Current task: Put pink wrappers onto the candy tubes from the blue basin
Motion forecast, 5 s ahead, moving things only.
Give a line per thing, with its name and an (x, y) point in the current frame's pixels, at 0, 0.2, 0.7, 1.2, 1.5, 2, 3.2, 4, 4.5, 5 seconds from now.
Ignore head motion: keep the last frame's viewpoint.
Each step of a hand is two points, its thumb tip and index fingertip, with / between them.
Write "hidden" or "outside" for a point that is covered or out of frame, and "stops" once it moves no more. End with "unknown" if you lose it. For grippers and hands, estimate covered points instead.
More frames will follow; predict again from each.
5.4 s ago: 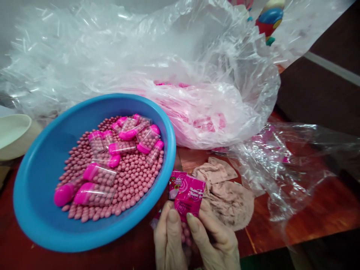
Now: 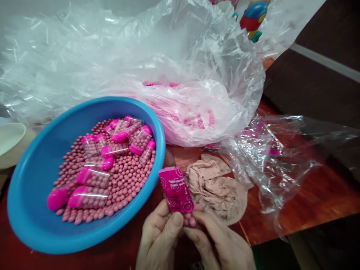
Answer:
pink printed wrapper: (176, 191) (184, 188) (182, 183) (182, 183) (184, 180) (188, 185) (181, 191) (187, 191) (179, 205) (180, 210)
clear candy tube with pink cap: (183, 208) (186, 212) (187, 210) (188, 209) (189, 206) (189, 207) (185, 207) (193, 206) (187, 215) (183, 217)
left hand: (184, 208)/(190, 196) (186, 205)/(189, 189) (185, 207)/(184, 190) (184, 202)/(183, 191) (185, 197)/(187, 195) (190, 202)/(188, 199) (197, 209)/(187, 191) (189, 201)/(191, 196) (183, 209)/(185, 206) (186, 213)/(192, 209)
right hand: (194, 228)/(186, 217) (201, 230)/(190, 207) (199, 220)/(189, 199) (195, 208)/(185, 204) (196, 203)/(189, 204) (182, 195)/(176, 199) (192, 200)/(182, 192) (193, 218)/(189, 210) (196, 226)/(186, 220) (190, 234)/(182, 219)

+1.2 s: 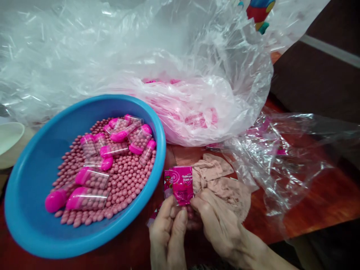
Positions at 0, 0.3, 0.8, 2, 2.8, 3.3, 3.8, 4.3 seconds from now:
pink printed wrapper: (182, 185) (184, 182) (189, 188) (182, 194) (187, 193) (180, 209) (180, 213) (191, 208)
clear candy tube with pink cap: (189, 212) (190, 210) (190, 211) (186, 211) (194, 209) (187, 219) (183, 221) (194, 216)
left hand: (185, 205)/(184, 193) (186, 200)/(188, 198) (191, 206)/(189, 202) (198, 214)/(187, 194) (190, 204)/(191, 199) (184, 214)/(185, 209) (186, 217)/(193, 213) (200, 228)/(202, 214)
right hand: (196, 212)/(186, 207) (198, 207)/(190, 208) (182, 198)/(176, 202) (193, 204)/(183, 195) (194, 221)/(190, 213) (197, 231)/(187, 224) (190, 239)/(182, 222) (209, 233)/(207, 215)

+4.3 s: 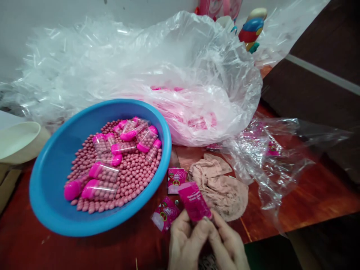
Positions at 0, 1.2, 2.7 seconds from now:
pink printed wrapper: (194, 201) (206, 202) (190, 205)
clear candy tube with pink cap: (197, 208) (209, 213) (192, 210)
left hand: (203, 215)/(205, 205) (205, 201)/(207, 203) (189, 205)/(198, 207)
right hand: (211, 223)/(209, 210) (215, 223)/(204, 220) (196, 226)/(194, 220)

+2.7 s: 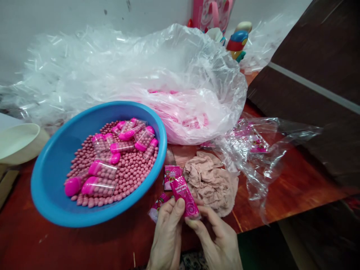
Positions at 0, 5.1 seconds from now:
pink printed wrapper: (184, 197) (69, 251)
clear candy tube with pink cap: (186, 202) (69, 254)
left hand: (183, 196)/(192, 198) (65, 250)/(63, 232)
right hand: (190, 216)/(188, 212) (196, 203)/(203, 180)

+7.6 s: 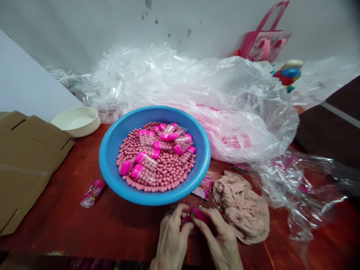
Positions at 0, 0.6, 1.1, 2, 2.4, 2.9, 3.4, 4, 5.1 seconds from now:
pink printed wrapper: (194, 216) (207, 245) (190, 215) (156, 186) (136, 177) (140, 155) (140, 154) (143, 153) (157, 152)
clear candy tube with pink cap: (183, 144) (183, 144) (183, 144) (183, 144) (182, 145) (179, 146) (171, 164) (174, 173) (174, 173)
left hand: (186, 223)/(191, 212) (212, 249)/(200, 249) (189, 220)/(186, 206) (156, 183)/(150, 174) (128, 165)/(126, 167) (130, 146)/(130, 144) (132, 146)/(132, 146) (155, 153)/(148, 145) (169, 159)/(162, 152)
right hand: (197, 216)/(196, 210) (214, 239)/(205, 232) (189, 223)/(203, 229) (168, 186)/(164, 194) (178, 145)/(177, 145) (175, 149)/(178, 151) (163, 163)/(165, 172) (168, 174)/(169, 168) (174, 180)/(172, 160)

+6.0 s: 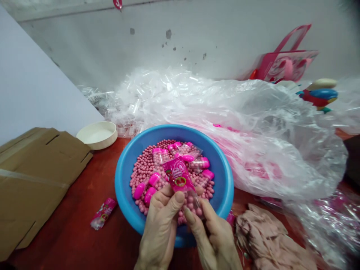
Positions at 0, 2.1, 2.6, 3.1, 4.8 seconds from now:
pink printed wrapper: (231, 219) (231, 219) (231, 219) (231, 219) outside

